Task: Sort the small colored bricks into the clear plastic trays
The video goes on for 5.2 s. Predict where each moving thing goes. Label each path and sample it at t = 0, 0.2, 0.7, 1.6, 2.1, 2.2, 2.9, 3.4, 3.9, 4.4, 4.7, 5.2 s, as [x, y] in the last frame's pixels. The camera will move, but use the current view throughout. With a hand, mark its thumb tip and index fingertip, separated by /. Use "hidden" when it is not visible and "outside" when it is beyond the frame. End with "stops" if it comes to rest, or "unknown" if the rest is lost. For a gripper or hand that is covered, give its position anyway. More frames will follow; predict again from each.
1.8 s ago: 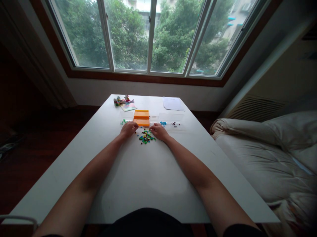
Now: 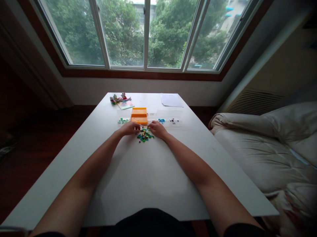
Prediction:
small green brick: hidden [140, 131] [127, 121] hidden hidden hidden hidden hidden hidden hidden hidden hidden
left hand: [139, 132]/[140, 131] [138, 132]/[140, 132] [128, 119]/[127, 119] [146, 128]/[148, 128] [145, 129]/[150, 126] [144, 129]/[149, 126] [147, 132]/[151, 132] [146, 129]/[149, 129] [148, 130]/[150, 130] [149, 130]/[150, 131] [149, 129]/[149, 131] [146, 125]/[147, 125]
right hand: [150, 128]/[148, 128] [150, 128]/[148, 128] [151, 128]/[148, 128] [155, 125]/[152, 125] [154, 125]/[152, 124] [154, 125]/[152, 125] [153, 126]/[151, 125] [153, 126]/[151, 125] [153, 126]/[151, 126] [153, 126]/[151, 126] [155, 125]/[152, 124] [156, 124]/[153, 123]

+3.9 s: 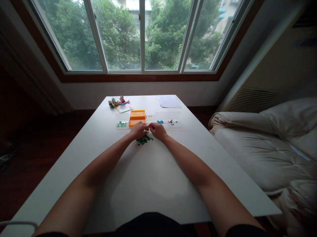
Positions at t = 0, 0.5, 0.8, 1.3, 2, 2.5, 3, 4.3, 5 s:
left hand: [146, 132]/[148, 132] [147, 132]/[148, 133] [147, 131]/[148, 133] [144, 127]/[145, 128] [147, 130]/[147, 132] [149, 130]/[149, 132] [132, 120]/[133, 120] [135, 125]/[137, 125] [142, 130]/[144, 130]
right hand: [151, 128]/[149, 128] [151, 128]/[149, 128] [153, 127]/[150, 126] [154, 126]/[152, 125] [158, 123]/[155, 123] [157, 123]/[155, 123] [156, 125]/[153, 124] [153, 131]/[150, 131] [149, 131]/[149, 132]

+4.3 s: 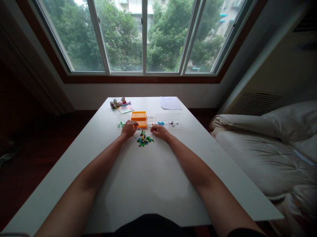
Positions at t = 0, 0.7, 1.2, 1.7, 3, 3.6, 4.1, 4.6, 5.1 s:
small green brick: hidden hidden hidden hidden hidden [145, 133] [144, 129] [124, 122] hidden
left hand: [136, 126]/[138, 126] [143, 131]/[145, 131] [147, 132]/[148, 133] [139, 122]/[138, 122] [142, 130]/[144, 130] [146, 131]/[144, 131] [144, 129]/[144, 129] [124, 122]/[123, 122] [134, 125]/[135, 125]
right hand: [154, 133]/[152, 133] [150, 133]/[150, 133] [155, 126]/[154, 126] [153, 128]/[152, 128] [153, 128]/[152, 129] [153, 128]/[152, 129] [153, 128]/[152, 129] [152, 128]/[152, 128] [148, 134]/[144, 135]

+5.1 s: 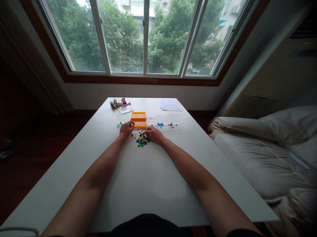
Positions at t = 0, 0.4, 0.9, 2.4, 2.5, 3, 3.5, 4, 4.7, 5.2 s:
small blue brick: hidden [147, 133] [147, 134] [160, 125] [160, 125] hidden hidden hidden hidden hidden
small green brick: hidden hidden hidden hidden hidden hidden [142, 132] [127, 121] [120, 122] [120, 122]
left hand: [134, 125]/[134, 125] [139, 130]/[139, 130] [140, 134]/[141, 132] [141, 133]/[143, 132] [141, 134]/[142, 132] [140, 133]/[142, 132] [141, 134]/[142, 133] [128, 121]/[128, 121] [119, 121]/[119, 121] [120, 122]/[119, 122]
right hand: [147, 134]/[143, 135] [148, 134]/[147, 134] [148, 134]/[148, 134] [158, 124]/[157, 124] [158, 124]/[157, 124] [157, 125]/[156, 125] [157, 125]/[155, 125] [151, 131]/[149, 132] [150, 133]/[149, 134] [154, 140]/[153, 139]

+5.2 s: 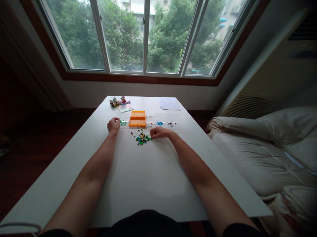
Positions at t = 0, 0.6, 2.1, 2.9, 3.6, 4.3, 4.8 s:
left hand: [120, 120]/[119, 120] [124, 121]/[125, 120] [149, 134]/[150, 132] [141, 129]/[142, 128] [145, 140]/[148, 129] [153, 136]/[150, 130] [146, 128]/[145, 129]
right hand: [153, 138]/[153, 138] [153, 134]/[152, 134] [157, 124]/[156, 124] [148, 134]/[146, 129] [151, 128]/[149, 128] [157, 122]/[155, 123] [154, 126]/[152, 126]

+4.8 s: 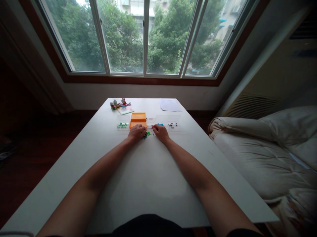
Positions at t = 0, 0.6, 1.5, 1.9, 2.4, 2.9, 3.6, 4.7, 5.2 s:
small dark brick: hidden hidden [151, 131] [153, 126] [171, 124] hidden hidden hidden hidden
left hand: [147, 131]/[146, 132] [136, 132]/[139, 132] [133, 132]/[136, 132] [133, 132]/[136, 133] [133, 132]/[136, 133] [134, 132]/[136, 132] [133, 132]/[136, 132] [137, 138]/[137, 136] [137, 138]/[137, 137]
right hand: [154, 129]/[152, 129] [152, 133]/[149, 134] [151, 130]/[150, 131] [155, 127]/[153, 126] [174, 121]/[174, 120] [163, 125]/[160, 123] [152, 134]/[149, 133] stops

